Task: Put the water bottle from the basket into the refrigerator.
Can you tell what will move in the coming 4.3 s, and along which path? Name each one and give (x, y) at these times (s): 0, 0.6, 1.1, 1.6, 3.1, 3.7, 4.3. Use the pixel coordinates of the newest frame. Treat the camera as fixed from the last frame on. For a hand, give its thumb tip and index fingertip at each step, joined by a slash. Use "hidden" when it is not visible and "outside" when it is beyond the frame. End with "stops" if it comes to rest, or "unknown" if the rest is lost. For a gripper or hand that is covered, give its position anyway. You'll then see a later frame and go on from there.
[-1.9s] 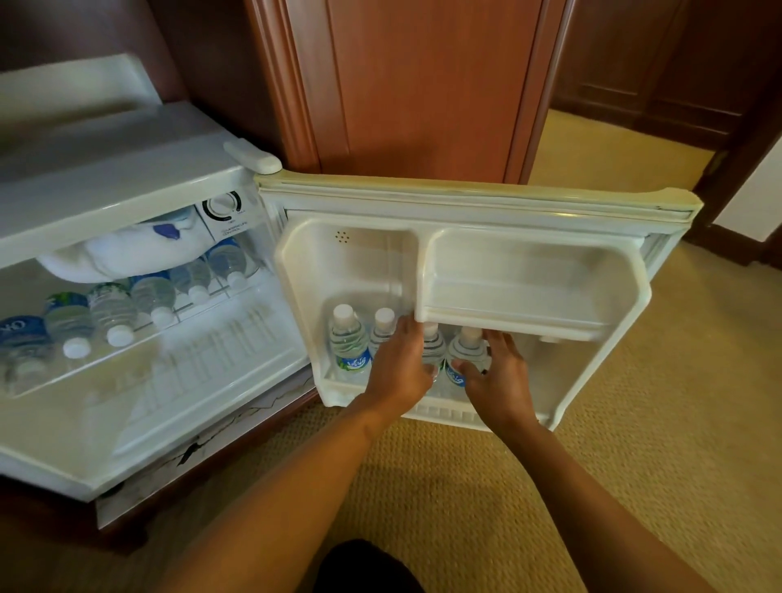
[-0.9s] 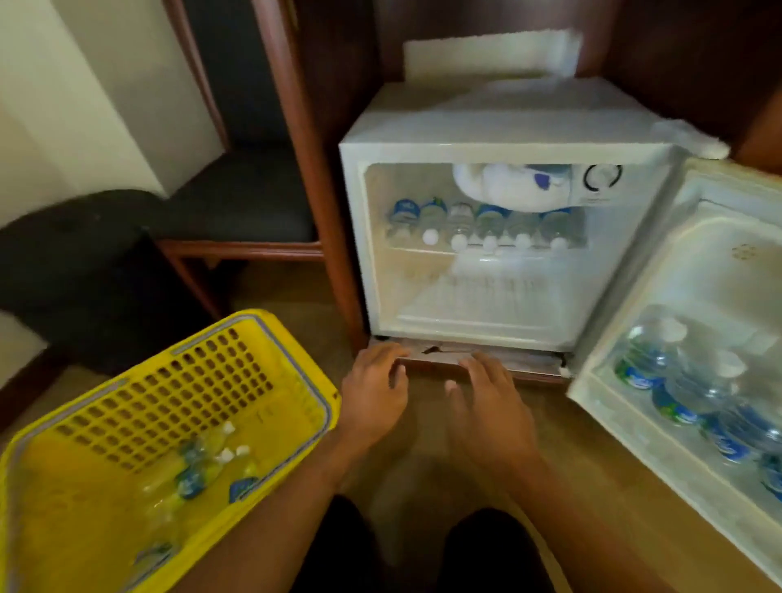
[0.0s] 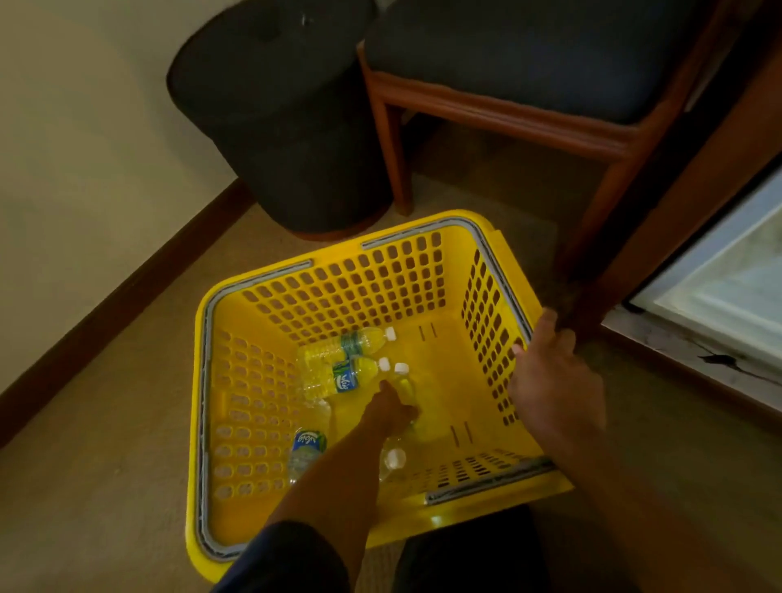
water bottle with blue label: (404, 401) (458, 346) hidden hidden hidden hidden hidden
left hand: (422, 411)/(381, 384) (481, 365)/(457, 310) unknown
right hand: (515, 352)/(548, 310) (588, 356)/(624, 325) unknown

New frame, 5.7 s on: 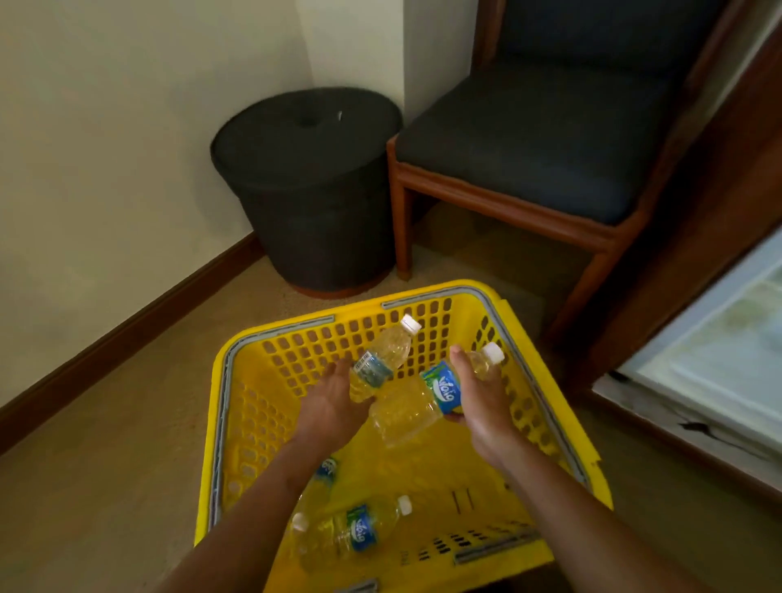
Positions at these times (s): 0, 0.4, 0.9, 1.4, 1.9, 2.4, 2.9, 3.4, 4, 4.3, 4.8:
water bottle with pale blue label: (379, 362) (573, 342) outside (757, 355) (756, 352) (763, 346) stops
water bottle with blue-green label: (436, 391) (634, 405) outside outside outside outside stops
water bottle with blue-green label: (320, 479) hidden hidden hidden hidden hidden hidden (325, 448) (329, 422) (343, 415) (345, 397)
water bottle with blue-green label: (354, 529) (354, 529) (354, 529) (354, 529) (354, 529) (354, 529) (354, 529) (356, 524) (361, 497) (410, 444) (411, 448)
left hand: (380, 399)/(357, 361) (577, 404)/(563, 347) (779, 416)/(781, 369) (748, 362)/(766, 325) (754, 368)/(780, 325) (776, 370)/outside (424, 434)/(423, 405) (332, 497)/(306, 446) (326, 459)/(313, 419) (335, 413)/(333, 389) (371, 416)/(343, 388)
right hand: (455, 347)/(467, 357) outside/(709, 384) outside outside outside outside (501, 447)/(497, 447) (400, 508)/(392, 479) (393, 480)/(401, 473) (411, 439)/(424, 434) (407, 484)/(393, 435)

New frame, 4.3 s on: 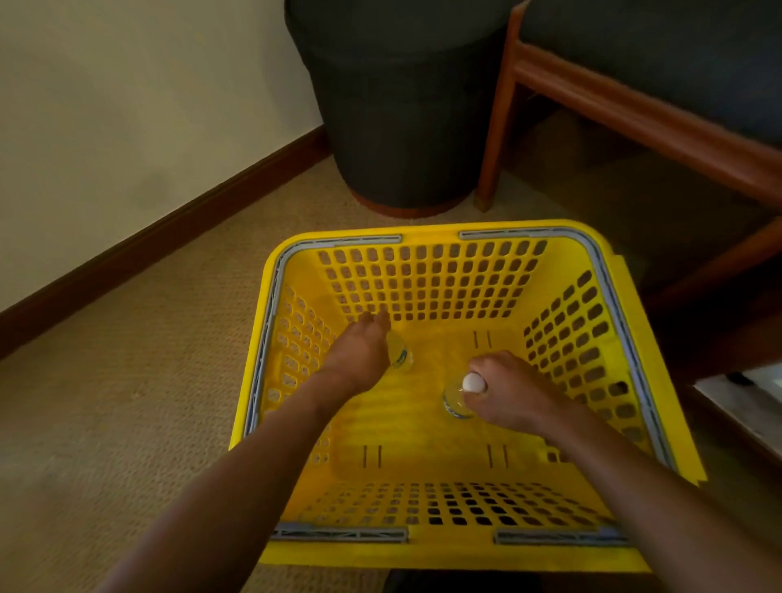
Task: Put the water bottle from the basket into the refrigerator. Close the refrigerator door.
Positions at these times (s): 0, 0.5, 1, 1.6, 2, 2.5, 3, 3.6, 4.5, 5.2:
water bottle with blue-green label: (395, 351) (397, 338) (409, 323) outside outside outside outside outside outside outside
water bottle with blue-green label: (462, 397) (459, 397) (508, 360) outside outside outside outside outside outside outside
left hand: (384, 344)/(385, 318) (420, 354)/(395, 318) (441, 343)/(409, 308) outside outside outside outside outside outside unknown
right hand: (463, 392)/(479, 390) (447, 433)/(441, 380) (483, 381)/(507, 333) outside outside outside outside outside outside unknown

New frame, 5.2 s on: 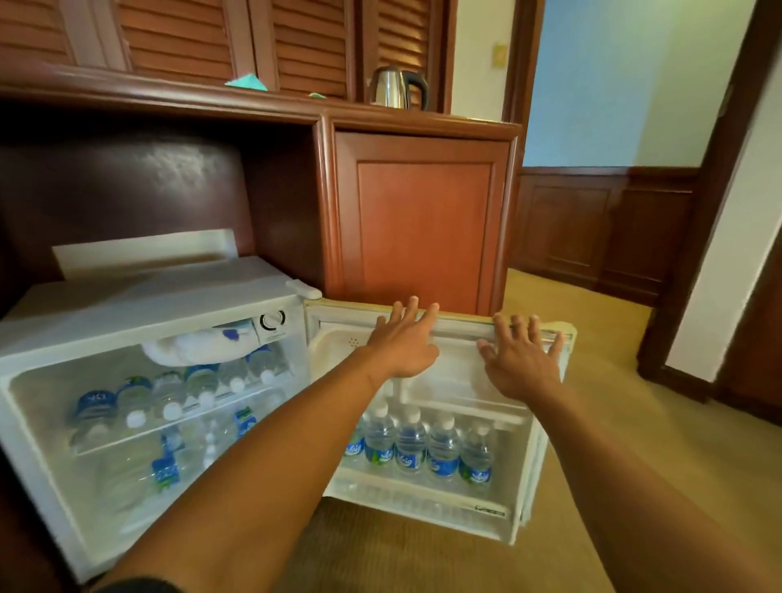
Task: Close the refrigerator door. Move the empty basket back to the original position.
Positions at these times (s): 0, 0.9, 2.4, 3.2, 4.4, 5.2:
white mini fridge door: (434, 416) (303, 501) (223, 422) stops
left hand: (430, 346)/(436, 303) (225, 443)/(256, 408) (22, 393)/outside unknown
right hand: (483, 339)/(500, 314) (318, 440)/(269, 429) (123, 368)/(149, 319) outside outside outside

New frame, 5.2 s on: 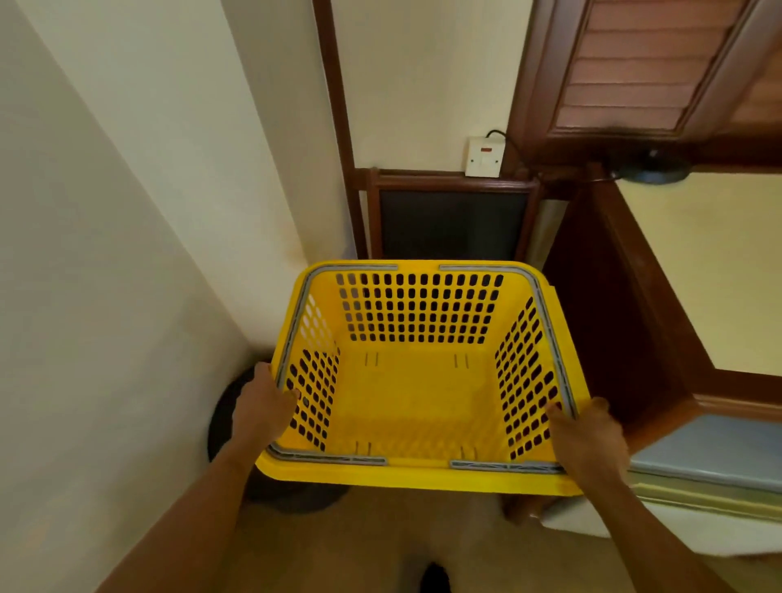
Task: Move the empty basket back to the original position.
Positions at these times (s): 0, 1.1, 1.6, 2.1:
yellow plastic basket: (422, 377) (443, 320) (442, 305) (441, 295)
left hand: (292, 392)/(280, 382) (351, 322)/(343, 313) (356, 308)/(347, 298) (356, 298)/(349, 274)
right hand: (553, 403)/(576, 417) (531, 338)/(559, 350) (530, 323)/(555, 327) (513, 315)/(533, 289)

